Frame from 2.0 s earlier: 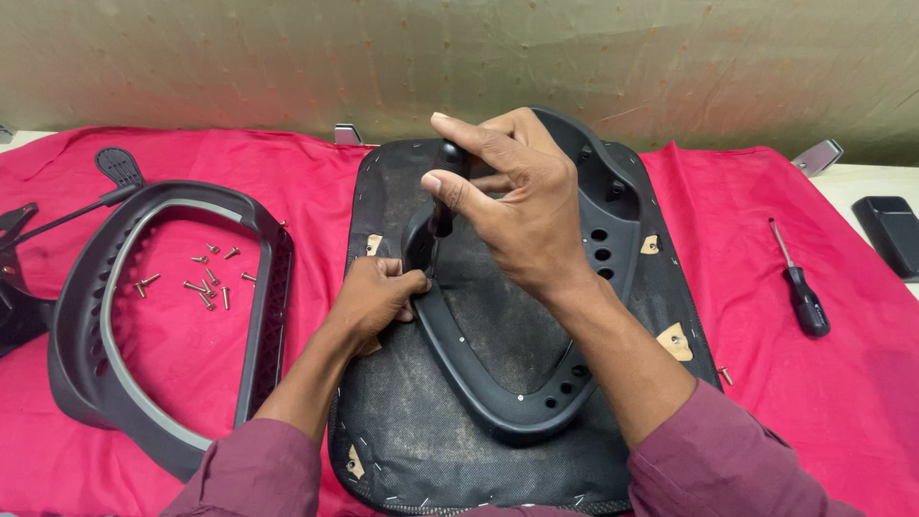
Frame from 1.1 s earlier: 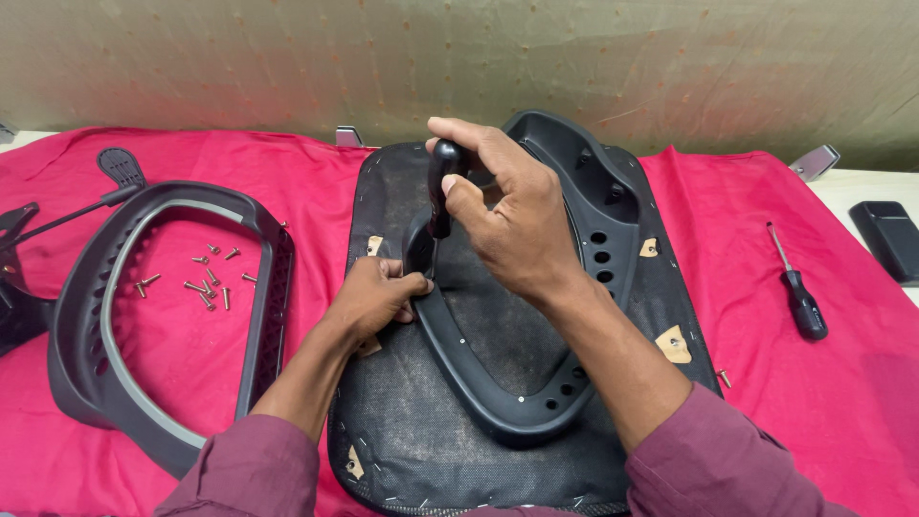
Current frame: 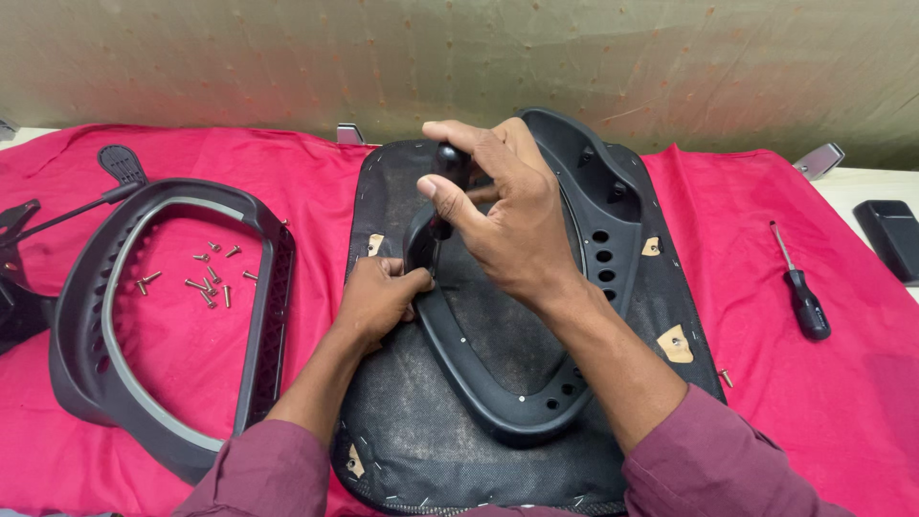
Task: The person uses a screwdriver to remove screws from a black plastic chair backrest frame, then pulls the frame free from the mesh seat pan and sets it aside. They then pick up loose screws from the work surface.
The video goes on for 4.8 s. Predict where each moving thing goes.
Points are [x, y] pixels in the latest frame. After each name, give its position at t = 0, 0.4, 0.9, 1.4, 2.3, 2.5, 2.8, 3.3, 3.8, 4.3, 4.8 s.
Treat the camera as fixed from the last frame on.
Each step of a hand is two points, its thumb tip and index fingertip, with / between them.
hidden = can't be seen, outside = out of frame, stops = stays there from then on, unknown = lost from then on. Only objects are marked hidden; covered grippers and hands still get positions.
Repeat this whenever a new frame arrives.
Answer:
black plastic armrest frame: [520, 284] [521, 286] [515, 281] [522, 275] [499, 253] [495, 239] [500, 224] [514, 226] [517, 218] [501, 207] [467, 227]
curved gray trim strip: hidden hidden [579, 295] [580, 290] [564, 272] [561, 270] [573, 247] [591, 239] [567, 248] [640, 266] [747, 263]
black-handled screwdriver: [444, 211] [449, 211] [563, 208] [669, 257] [628, 274] [582, 286] stops
left hand: [431, 279]/[428, 291] [430, 279]/[429, 291] [428, 271]/[422, 289] [444, 246]/[423, 271] [420, 218]/[420, 245] [414, 217]/[415, 248] [407, 203]/[409, 235] [414, 200]/[419, 232] [411, 198]/[416, 227] [394, 197]/[402, 225] [377, 222]/[384, 248]
right hand: [430, 185]/[431, 128] [436, 201]/[445, 115] [571, 200]/[624, 181] [666, 271]/[692, 279] [644, 268]/[639, 246] [623, 256]/[615, 244] [620, 230]/[565, 242] [612, 236]/[578, 224] [578, 243]/[559, 253] [659, 246]/[620, 249] [797, 241]/[742, 232]

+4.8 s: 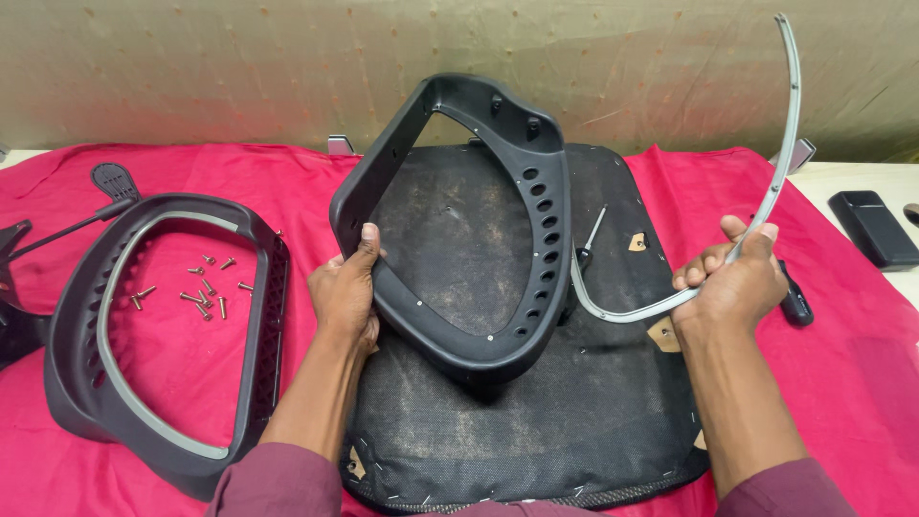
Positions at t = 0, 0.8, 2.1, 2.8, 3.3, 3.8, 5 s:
black plastic armrest frame: [459, 230] [466, 252] [499, 235] [789, 249] [875, 269] [887, 279] [852, 302]
curved gray trim strip: [732, 256] [557, 281] [572, 280] [855, 330] outside outside outside
left hand: [370, 227]/[377, 253] [387, 230]/[389, 275] [442, 247]/[424, 255] [727, 255]/[697, 259] [815, 296]/[764, 295] [854, 318]/[790, 317] [667, 309]/[652, 321]
right hand: [778, 233]/[726, 226] [563, 202]/[555, 213] [564, 284]/[595, 257] [858, 332]/[879, 305] outside outside [680, 273]/[670, 263]

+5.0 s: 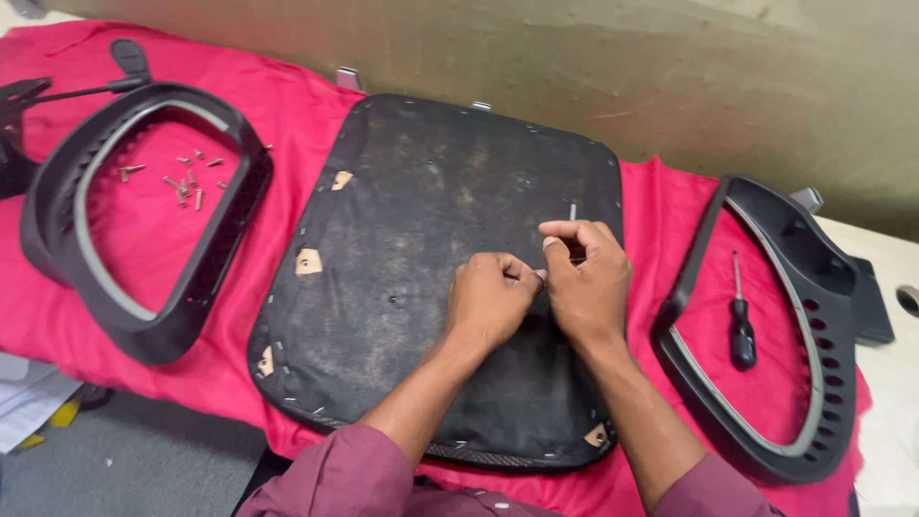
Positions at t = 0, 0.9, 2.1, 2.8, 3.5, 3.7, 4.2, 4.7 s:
black plastic armrest frame: [146, 215] outside [217, 110] [353, 175] [430, 194] [461, 191] [502, 183] [514, 179]
black-handled screwdriver: [574, 250] [574, 250] [574, 250] [574, 250] [580, 248] [596, 245] [590, 164] [537, 182]
left hand: [540, 273]/[528, 285] [145, 269]/[91, 244] [294, 198]/[267, 200] [313, 186]/[367, 209] [410, 237]/[384, 217] [416, 220]/[401, 191] [441, 257]/[420, 215] [445, 224]/[420, 206]
right hand: [553, 238]/[548, 229] [195, 265]/[228, 277] [290, 97]/[322, 70] [362, 235]/[368, 143] [572, 268]/[614, 251] [583, 253]/[602, 254] [584, 163]/[617, 146] [533, 173]/[571, 120]

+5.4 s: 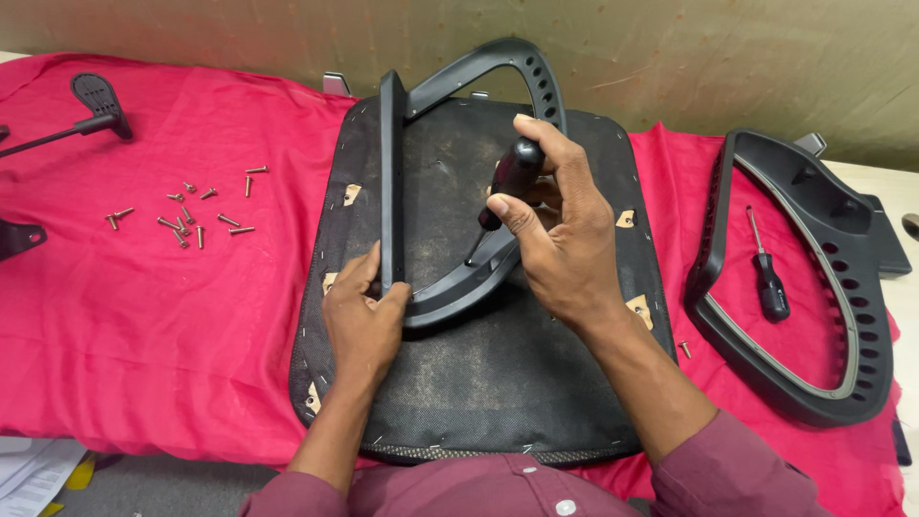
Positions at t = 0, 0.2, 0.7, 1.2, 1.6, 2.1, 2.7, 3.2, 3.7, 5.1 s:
black-handled screwdriver: [500, 198] [500, 202] [495, 203] [480, 205] [473, 209] [479, 195] [478, 197] [460, 187] [460, 178] [461, 197]
left hand: [399, 285]/[381, 239] [398, 285]/[381, 239] [396, 285]/[379, 235] [403, 286]/[370, 230] [495, 307]/[473, 261] [483, 306]/[466, 266] [483, 313]/[461, 264] [497, 300]/[458, 268] [506, 301]/[462, 259] [502, 290]/[461, 261]
right hand: [490, 202]/[520, 124] [490, 206]/[515, 130] [486, 210]/[516, 133] [475, 213]/[492, 132] [463, 200]/[468, 136] [464, 188]/[484, 123] [464, 208]/[476, 136] [446, 212]/[450, 145] [456, 197]/[454, 144] [449, 209]/[442, 164]

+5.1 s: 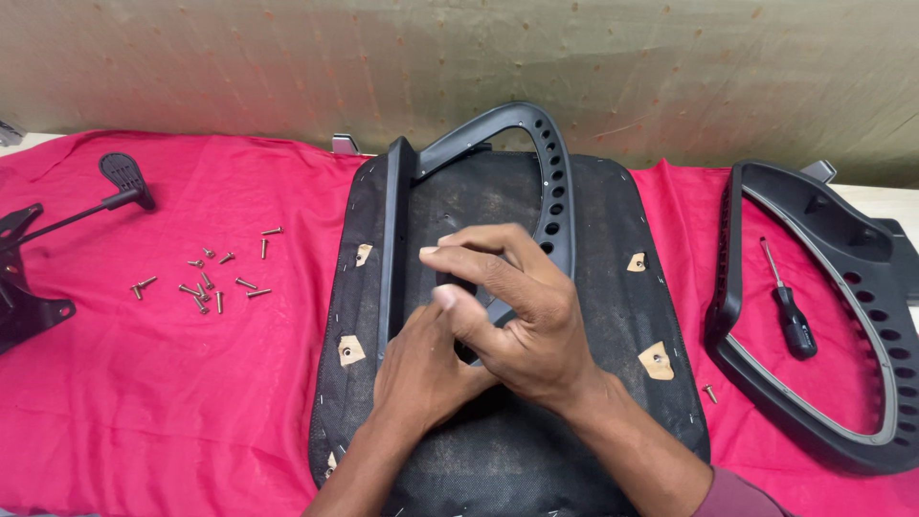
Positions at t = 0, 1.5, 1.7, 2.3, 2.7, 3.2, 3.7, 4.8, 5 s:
black-handled screwdriver: [452, 284] [469, 272] [471, 273] [463, 278] [468, 276] [473, 272] [475, 276] stops
left hand: [509, 356]/[467, 325] [471, 327]/[467, 321] [476, 331]/[469, 321] stops
right hand: [443, 294]/[432, 254] [455, 281]/[464, 234] [452, 279]/[458, 235] [443, 292]/[445, 241] [453, 274]/[450, 230] [452, 277]/[454, 227] [452, 278]/[455, 233] [455, 278]/[461, 224] [482, 274]/[470, 227]

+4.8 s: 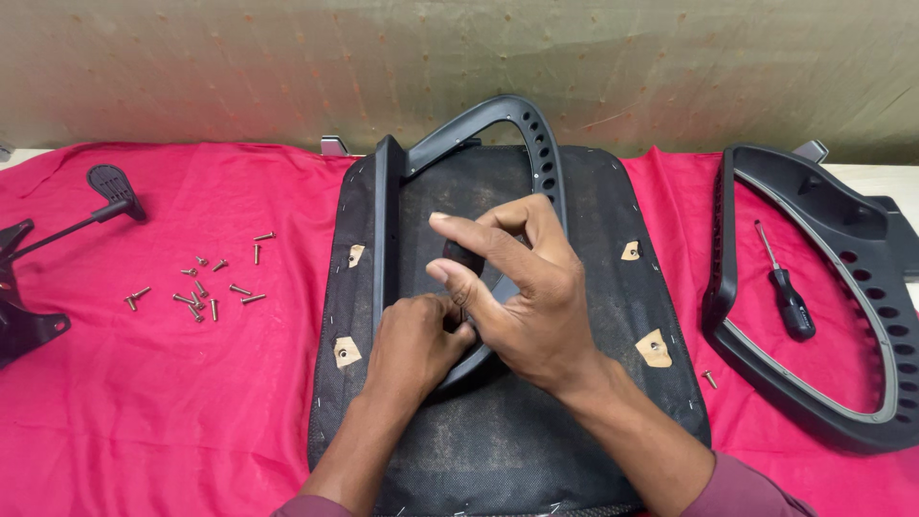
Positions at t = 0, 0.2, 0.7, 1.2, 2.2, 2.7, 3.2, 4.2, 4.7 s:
black-handled screwdriver: [461, 267] [462, 268] [461, 268] [466, 265] [510, 229] [533, 229] [510, 262] [462, 276] [467, 275]
left hand: [468, 330]/[454, 326] [466, 327]/[456, 321] [465, 327]/[454, 321] [466, 328]/[458, 317] [460, 317]/[460, 314] [446, 318]/[450, 312] stops
right hand: [438, 270]/[441, 215] [464, 264]/[449, 217] [443, 274]/[443, 218] [462, 252]/[463, 199] [518, 216]/[551, 158] [549, 209]/[590, 162] [514, 255]/[534, 202] [454, 281]/[449, 227] [455, 268]/[456, 217]

